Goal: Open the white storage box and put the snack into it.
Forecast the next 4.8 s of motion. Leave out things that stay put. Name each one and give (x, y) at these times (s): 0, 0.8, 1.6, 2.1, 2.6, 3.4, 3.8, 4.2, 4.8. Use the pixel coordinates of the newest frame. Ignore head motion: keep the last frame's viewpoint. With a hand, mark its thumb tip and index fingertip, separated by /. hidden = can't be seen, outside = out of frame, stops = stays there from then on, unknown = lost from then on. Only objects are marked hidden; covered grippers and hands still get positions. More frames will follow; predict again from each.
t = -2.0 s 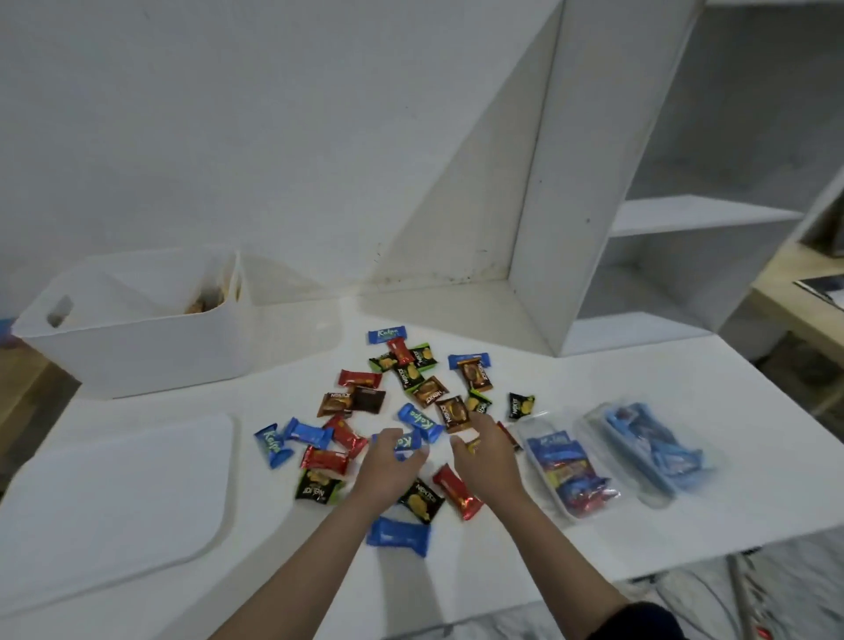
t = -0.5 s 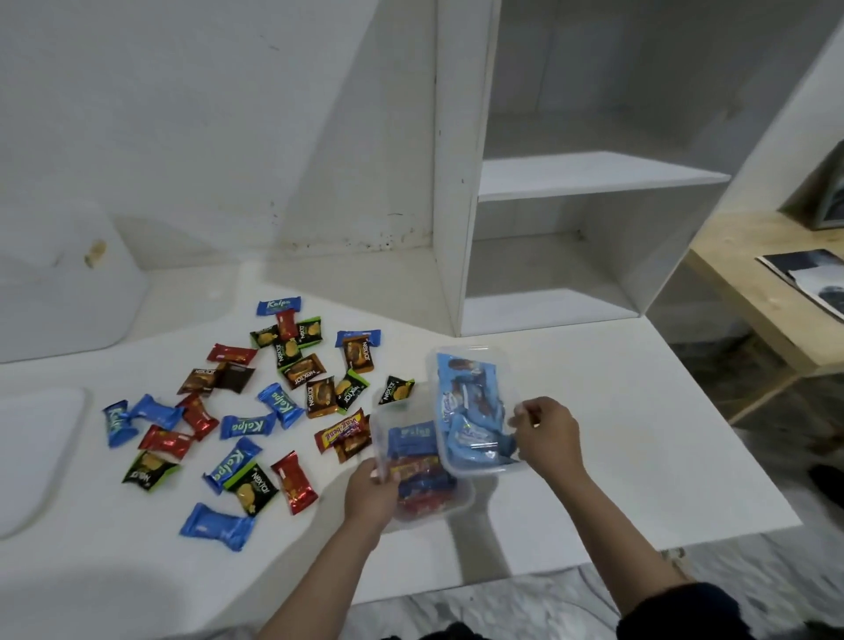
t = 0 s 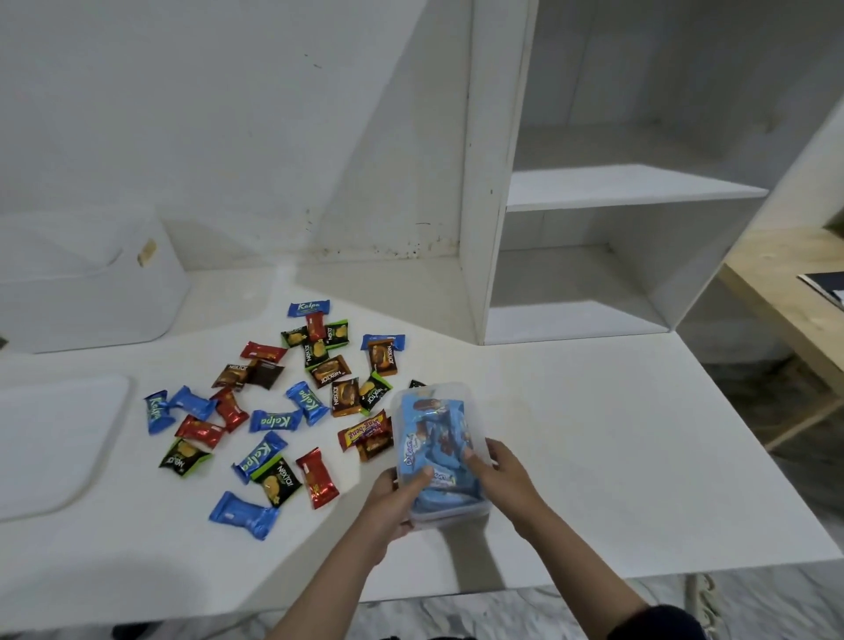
clear plastic tub of assorted snacks: (442, 475) (168, 339) outside (3, 269) (6, 275) hidden hidden hidden hidden
clear tray of light blue packets: (439, 450) (197, 309) outside (46, 273) (52, 283) stops
handful of red, blue and black snack packets: (194, 425) (194, 425) (194, 425) (194, 425) (194, 425) (194, 425) (194, 425) (200, 415) (258, 417)
handful of black, blue and orange snack packets: (303, 470) (303, 470) (303, 470) (303, 470) (303, 470) (303, 470) (303, 470) (340, 425) (321, 402)
left hand: (430, 465)/(420, 468) (194, 315)/(206, 335) outside (29, 284)/(35, 289) (36, 279)/(32, 284) (26, 287)/(22, 272) (183, 441)/(152, 392) (241, 435)/(204, 382) (260, 431)/(261, 411)
right hand: (459, 445)/(470, 446) (223, 306)/(240, 325) outside/(11, 230) (50, 276)/(66, 283) (49, 286)/(56, 288) (53, 285)/(63, 269) (205, 471)/(264, 422) (285, 439)/(359, 389) (299, 410)/(314, 393)

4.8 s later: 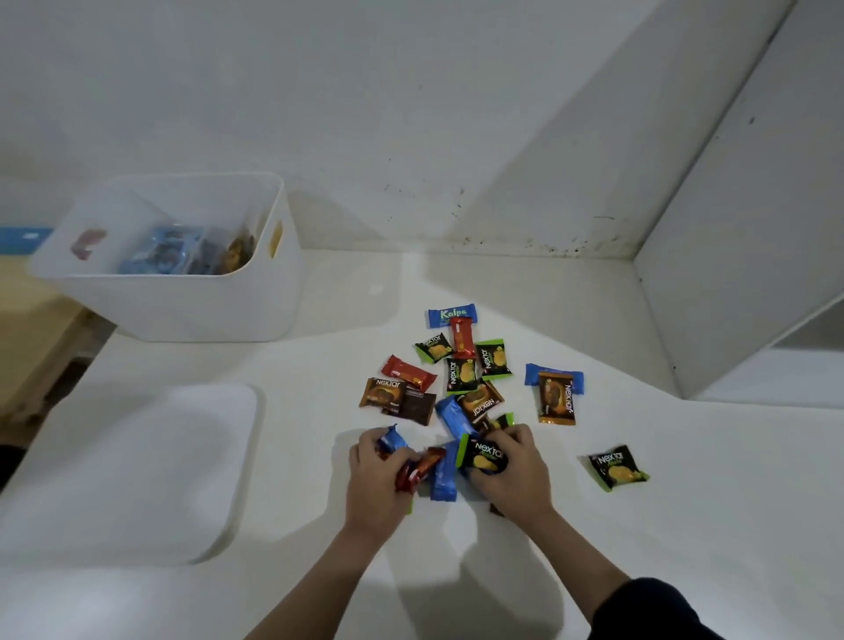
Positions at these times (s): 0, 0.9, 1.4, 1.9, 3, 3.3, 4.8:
handful of red, blue and black snack packets: (405, 462) (166, 234) (211, 265) hidden hidden hidden hidden
handful of black, blue and orange snack packets: (485, 457) (198, 199) (214, 226) hidden hidden hidden hidden
bunch of brown, black and blue snack packets: (480, 400) (480, 400) (480, 400) (480, 400) (457, 383) (442, 390) (226, 268)
handful of green-black, red and blue snack packets: (422, 362) (422, 362) (422, 362) (422, 362) (419, 352) (400, 349) (400, 349)
left hand: (415, 488)/(418, 463) (166, 217)/(148, 223) (198, 235)/(185, 223) (212, 276)/(213, 268) (448, 423)/(420, 384) (408, 425)/(414, 395) (208, 286)/(213, 257)
right hand: (466, 471)/(479, 445) (139, 182)/(173, 179) (179, 202)/(195, 191) (273, 263)/(284, 253) (461, 406)/(473, 346) (458, 394)/(457, 378) (251, 232)/(265, 220)

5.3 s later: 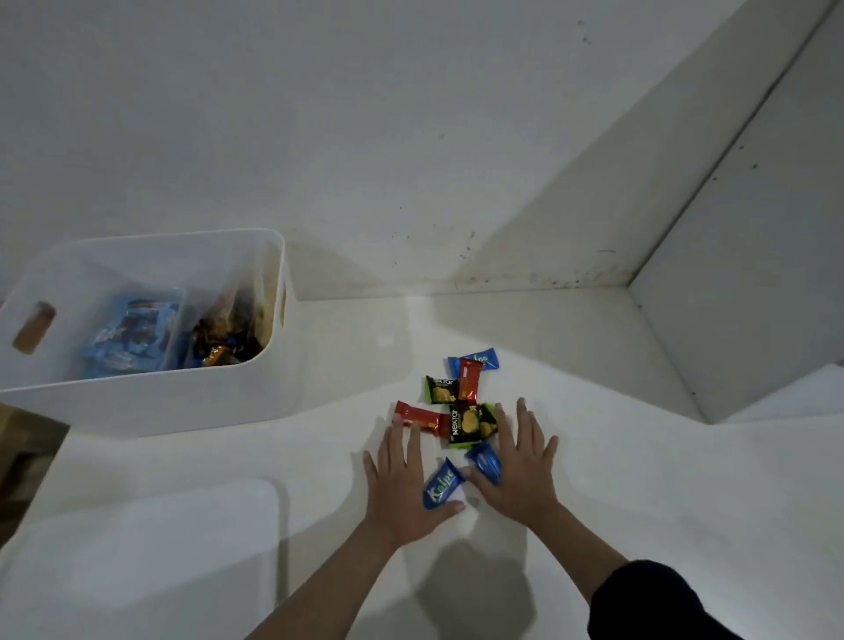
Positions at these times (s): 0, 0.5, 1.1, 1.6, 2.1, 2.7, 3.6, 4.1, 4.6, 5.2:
handful of green-black, red and blue snack packets: (433, 425) (433, 399) (418, 434) (320, 423) (120, 387) (175, 332) (175, 332) (175, 332) hidden hidden
handful of red and blue snack packets: (471, 383) (465, 367) (461, 385) (442, 370) (413, 387) (222, 329) (222, 329) (222, 329) hidden hidden
white storage box lid: (142, 565) (142, 565) (142, 565) (142, 565) (142, 565) (142, 565) (130, 636) (54, 528) (110, 294) (140, 304)
left hand: (469, 503)/(414, 419) (463, 446)/(437, 370) (418, 442)/(409, 435) (334, 425)/(321, 448) (133, 396)/(124, 419) (122, 241)/(151, 300) (19, 639)/outside outside outside (49, 326)/(5, 325)
right hand: (460, 465)/(496, 406) (455, 415)/(451, 368) (461, 424)/(467, 397) (418, 401)/(438, 366) (397, 417)/(405, 416) (141, 248)/(197, 273) (229, 592)/(283, 560) (191, 502)/(258, 453) (223, 283)/(266, 268) (238, 311)/(270, 282)

